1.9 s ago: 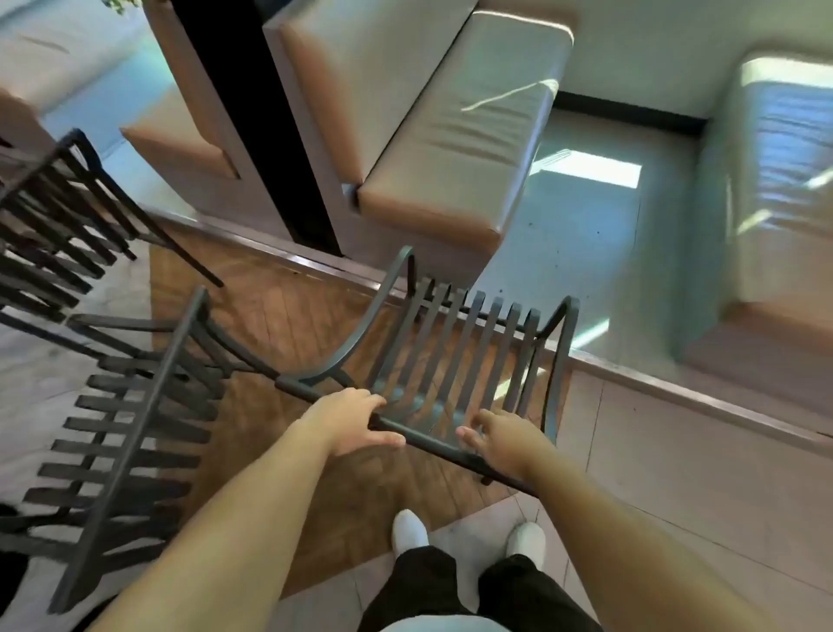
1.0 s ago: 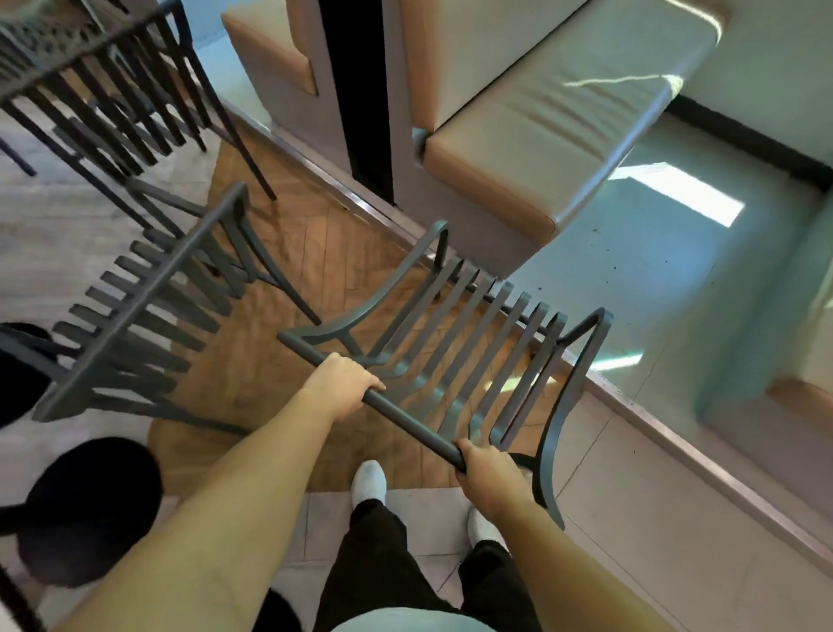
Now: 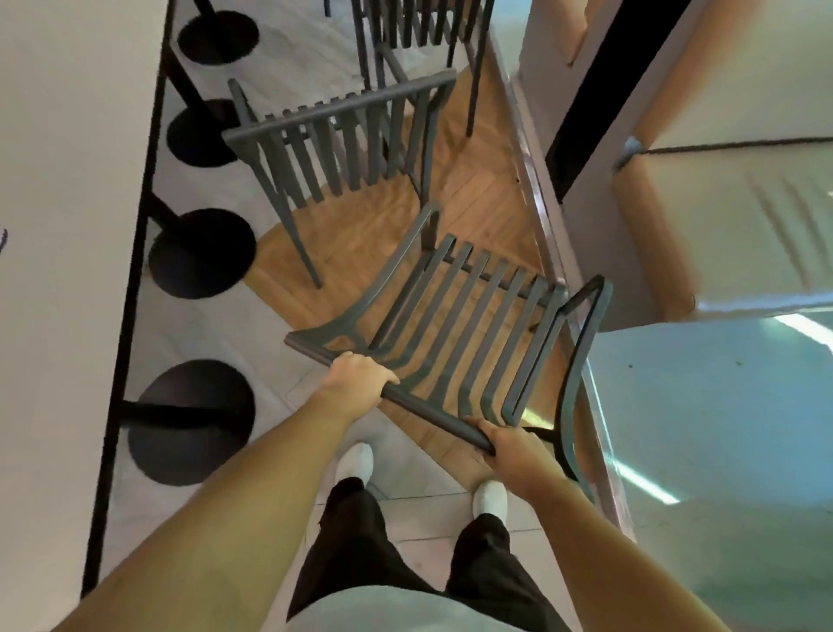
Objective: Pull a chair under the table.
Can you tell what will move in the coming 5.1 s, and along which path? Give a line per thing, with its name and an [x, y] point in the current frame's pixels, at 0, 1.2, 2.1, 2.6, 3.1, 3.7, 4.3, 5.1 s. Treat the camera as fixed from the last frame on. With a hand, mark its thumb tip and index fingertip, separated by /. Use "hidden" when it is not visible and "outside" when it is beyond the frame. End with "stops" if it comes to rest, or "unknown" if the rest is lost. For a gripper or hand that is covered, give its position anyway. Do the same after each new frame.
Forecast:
dark gray slatted armchair: [449, 345] [428, 382] [372, 422] [346, 409] [318, 405] [290, 405] [271, 416] [271, 416]
left hand: [379, 383]/[398, 372] [460, 499]/[454, 484] [462, 506]/[451, 491] [432, 468]/[417, 451] [396, 446]/[377, 432] [355, 420]/[334, 416] [360, 365]/[322, 374] [371, 141]/[354, 154]
right hand: [480, 441]/[464, 409] [563, 435]/[519, 432] [494, 377]/[463, 411] [449, 342]/[426, 386] [397, 321]/[379, 367] [345, 305]/[330, 348] [316, 273]/[316, 268] [417, 78]/[425, 89]

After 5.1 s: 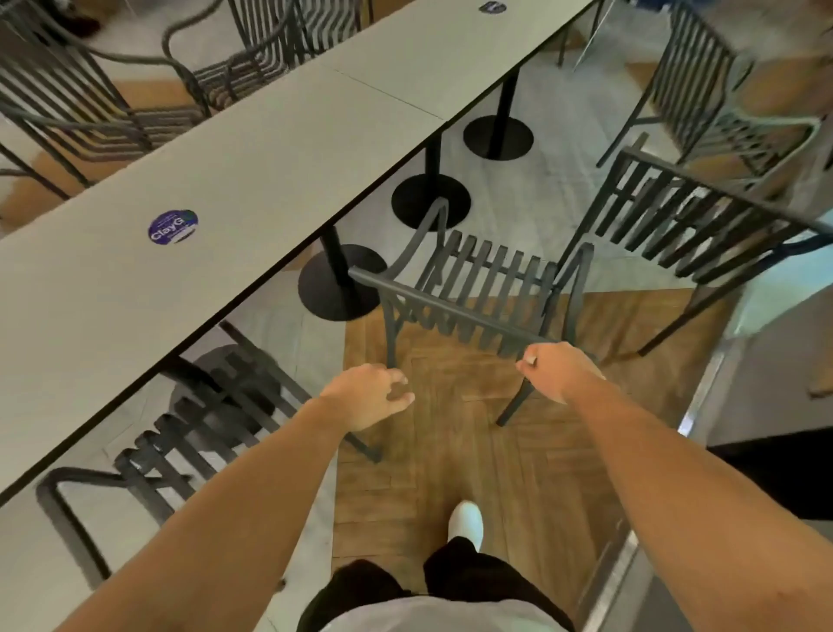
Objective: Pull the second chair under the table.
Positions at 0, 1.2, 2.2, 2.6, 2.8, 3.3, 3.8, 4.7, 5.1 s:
dark gray slatted armchair: [479, 300] [474, 306] [471, 321] [469, 343] [469, 350] [478, 330] [476, 307] [433, 282] [421, 268]
left hand: [414, 392]/[405, 380] [419, 303]/[417, 302] [439, 341]/[440, 336] [462, 382]/[459, 382] [471, 395]/[468, 395] [508, 367]/[503, 370] [536, 332]/[530, 335] [481, 291]/[476, 295] [461, 274]/[451, 276]
right hand: [522, 358]/[530, 367] [499, 340]/[502, 332] [559, 351]/[552, 353] [577, 357]/[565, 358] [583, 354]/[566, 353] [598, 310]/[579, 312] [597, 257]/[578, 266] [530, 215]/[521, 223] [510, 207]/[503, 212]

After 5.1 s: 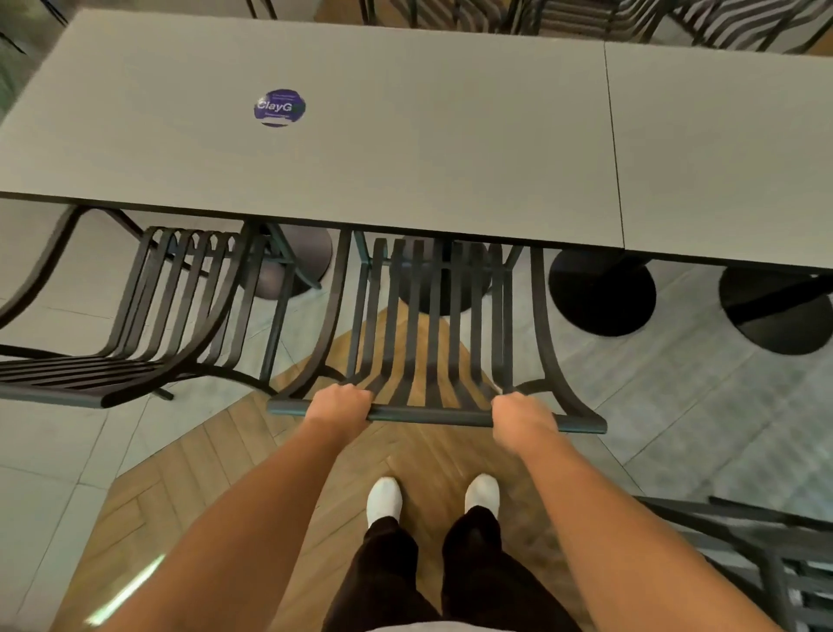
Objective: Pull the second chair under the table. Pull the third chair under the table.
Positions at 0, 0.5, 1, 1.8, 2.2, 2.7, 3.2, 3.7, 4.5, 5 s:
dark gray slatted armchair: [432, 345] [425, 323] stops
dark gray slatted armchair: [768, 560] [768, 560] [768, 560] outside outside outside outside outside outside outside
left hand: [367, 412]/[366, 402] [449, 407]/[437, 387] [640, 511]/[611, 498] outside outside outside outside outside [753, 555]/[744, 542] [777, 518]/[769, 503]
right hand: [505, 421]/[500, 414] [520, 395]/[523, 399] [767, 594]/[743, 599] outside outside outside outside outside outside outside

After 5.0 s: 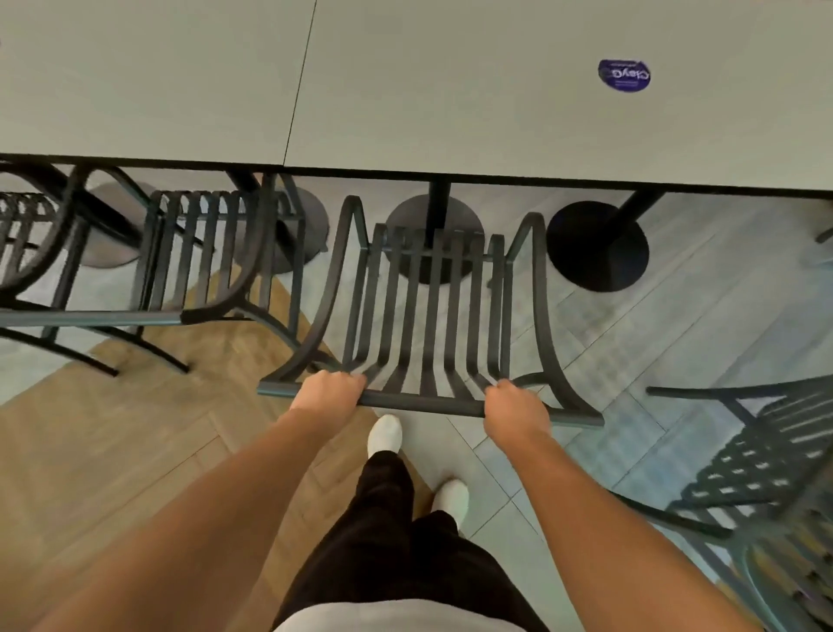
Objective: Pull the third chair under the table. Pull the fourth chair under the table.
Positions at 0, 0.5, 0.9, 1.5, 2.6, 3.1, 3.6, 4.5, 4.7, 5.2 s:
dark gray slatted armchair: [429, 326] [441, 314] [439, 310] [464, 291] stops
dark gray slatted armchair: [774, 489] [774, 489] [774, 489] [774, 489] [774, 489] [754, 491] [759, 495] [777, 481] [770, 465] [759, 455]
left hand: [345, 390]/[356, 381] [381, 368]/[386, 359] [422, 381]/[400, 361] [584, 356]/[564, 349] outside outside outside [820, 443]/[807, 446] [819, 465]/[806, 466] [822, 504]/[809, 501]
right hand: [503, 406]/[496, 399] [531, 367]/[522, 359] [508, 378]/[519, 354] [684, 384]/[673, 405] outside [826, 436]/[831, 449] [819, 450]/[827, 450] outside outside outside

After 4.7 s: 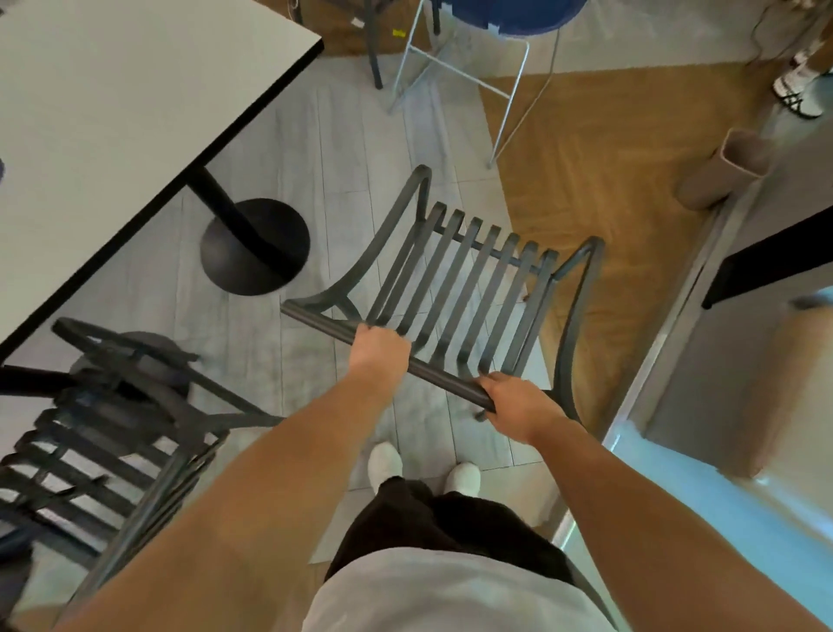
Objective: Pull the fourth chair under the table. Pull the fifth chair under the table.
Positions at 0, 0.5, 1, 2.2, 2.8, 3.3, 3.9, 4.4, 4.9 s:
dark gray slatted armchair: [449, 306] [432, 311] [406, 335] [337, 281] [319, 272] [311, 309] stops
left hand: [386, 352]/[390, 354] [405, 381]/[406, 380] [443, 436]/[444, 431] [390, 294]/[391, 296] [353, 264]/[351, 271] [377, 162]/[365, 193] [389, 11]/[390, 39] outside outside
right hand: [486, 408]/[471, 387] [518, 392]/[497, 384] [543, 370]/[506, 373] [452, 216]/[426, 235] [410, 183]/[382, 206] [392, 126]/[401, 134] outside outside outside

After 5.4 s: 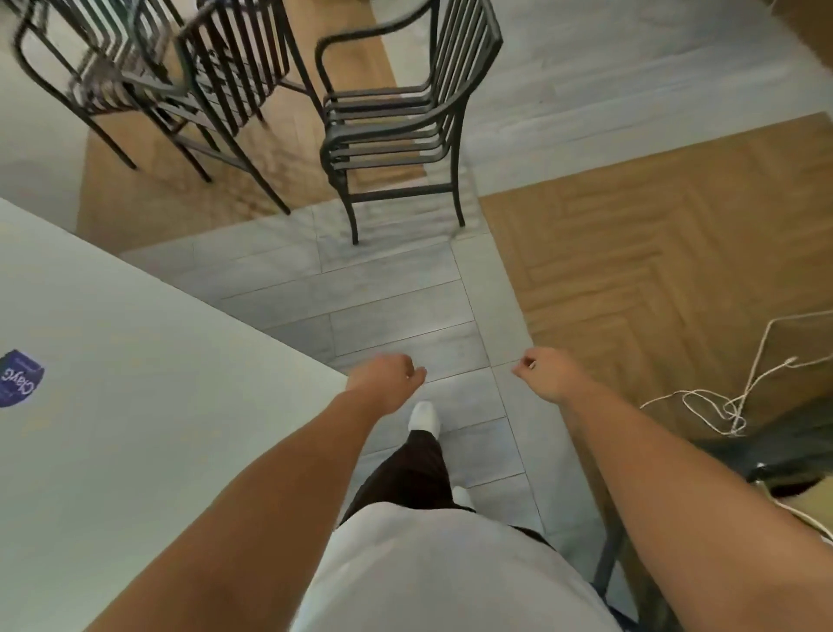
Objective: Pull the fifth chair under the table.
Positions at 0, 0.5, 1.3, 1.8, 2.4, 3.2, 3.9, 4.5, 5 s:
dark gray slatted armchair: [397, 124] [397, 124] [397, 124] [397, 124] [413, 135] [412, 141] [404, 154] [419, 176] [418, 190]
left hand: [424, 367]/[409, 375] [471, 189]/[453, 206] [530, 48]/[521, 70] [474, 12]/[472, 30] [463, 13]/[469, 28] [486, 21]/[470, 30] [487, 16]/[470, 26] [496, 14]/[480, 27] [490, 21]/[476, 34]
right hand: [514, 365]/[526, 377] [556, 184]/[562, 197] [593, 44]/[600, 56] outside outside outside outside outside outside/[414, 5]

